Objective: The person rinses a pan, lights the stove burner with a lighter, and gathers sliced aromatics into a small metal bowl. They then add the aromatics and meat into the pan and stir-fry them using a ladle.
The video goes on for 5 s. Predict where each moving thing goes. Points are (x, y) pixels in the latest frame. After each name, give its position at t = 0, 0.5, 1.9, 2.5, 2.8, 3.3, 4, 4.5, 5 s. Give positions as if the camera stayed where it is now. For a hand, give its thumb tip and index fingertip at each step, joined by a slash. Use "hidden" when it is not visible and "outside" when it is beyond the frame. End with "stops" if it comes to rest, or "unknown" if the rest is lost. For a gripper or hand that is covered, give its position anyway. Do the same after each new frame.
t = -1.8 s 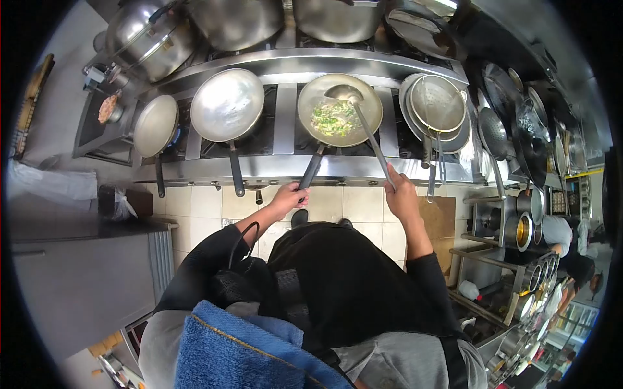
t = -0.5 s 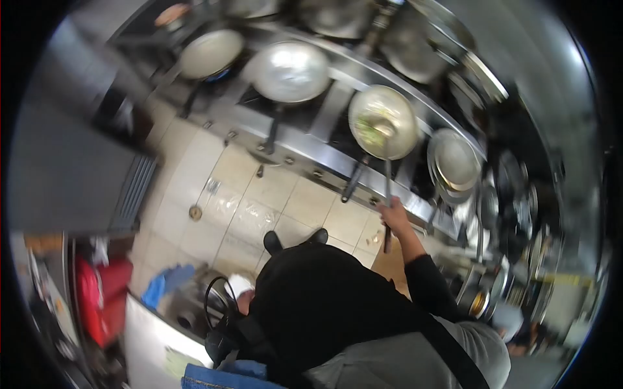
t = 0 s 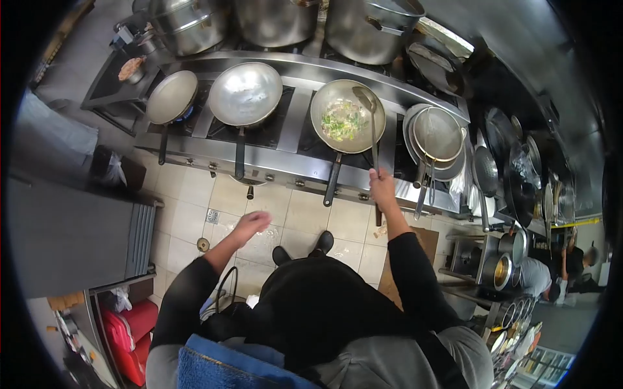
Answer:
long metal ladle: (374, 141) (375, 162) (366, 153) (375, 154) (369, 145) (379, 157) (376, 166) (388, 141) (371, 156)
left hand: (268, 220)/(270, 218) (339, 175)/(338, 186) (300, 162)/(301, 178) (296, 165)/(300, 180) (296, 165)/(300, 180) (316, 163)/(310, 173) (316, 178)/(308, 181) (318, 179)/(311, 182) (304, 168)/(306, 183)
right hand: (370, 173)/(372, 171) (399, 212)/(403, 198) (366, 193)/(370, 188) (370, 186)/(374, 180) (368, 182)/(373, 175) (397, 207)/(401, 192) (404, 210)/(409, 203) (395, 188)/(400, 184) (376, 196)/(381, 190)

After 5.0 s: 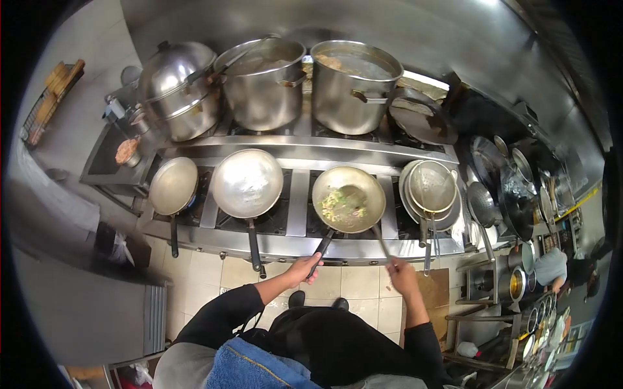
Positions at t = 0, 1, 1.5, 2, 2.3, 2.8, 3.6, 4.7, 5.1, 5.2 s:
long metal ladle: (377, 231) (398, 236) (363, 233) (360, 234) (372, 230) (360, 234) (398, 243) (363, 234) (375, 227) (377, 231)
left hand: (318, 254)/(322, 266) (319, 258)/(319, 268) (318, 261)/(318, 268) (315, 259)/(316, 267) (316, 260)/(317, 269) (315, 259)/(316, 268) (316, 261)/(317, 269) (314, 264)/(314, 270) (313, 269)/(313, 270) (309, 271)/(305, 268)
right hand: (387, 266)/(391, 259) (433, 269)/(429, 253) (374, 268)/(378, 259) (379, 267)/(379, 261) (380, 259)/(382, 249) (380, 268)/(384, 256) (427, 274)/(426, 258) (378, 269)/(379, 260) (394, 259)/(393, 245) (396, 258)/(393, 244)

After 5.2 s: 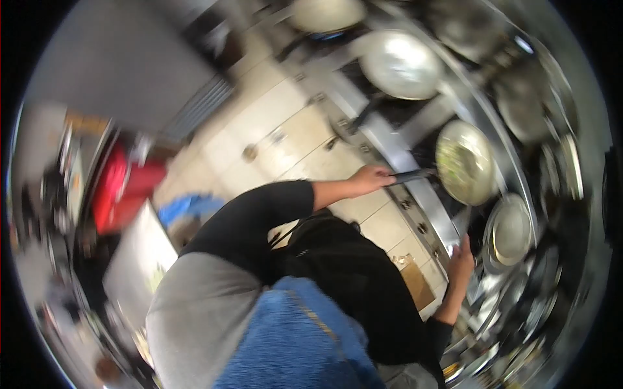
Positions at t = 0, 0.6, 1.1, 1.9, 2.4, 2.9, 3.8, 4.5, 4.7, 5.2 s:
long metal ladle: (466, 212) (462, 220) (463, 220) (479, 205) (480, 208) (477, 207) (485, 231) (484, 204) (487, 207) (493, 225)
white bowl: hidden hidden (231, 294) (274, 220) (416, 134) (462, 127) (474, 105) (241, 293) (239, 299) hidden
golden fried meat pieces: hidden hidden hidden (267, 217) (397, 129) (445, 124) (462, 165) stops
chopped green and white aromatics: (452, 161) hidden hidden (466, 162) (466, 162) (466, 162) hidden hidden hidden hidden
left hand: (392, 180)/(387, 175) (261, 283)/(265, 279) (233, 296)/(233, 291) (278, 246)/(277, 236) (398, 146)/(399, 126) (447, 127)/(452, 106) (456, 107)/(451, 89) (249, 296)/(251, 297) (257, 297)/(253, 298) (332, 225)/(335, 222)
right hand: (455, 249)/(465, 236) (461, 247)/(460, 257) (467, 248)/(470, 258) (474, 239)/(484, 226) (460, 245)/(470, 236) (452, 246)/(463, 238) (461, 286)/(473, 273) (473, 250)/(475, 247) (476, 251)/(477, 247) (476, 267)/(470, 268)

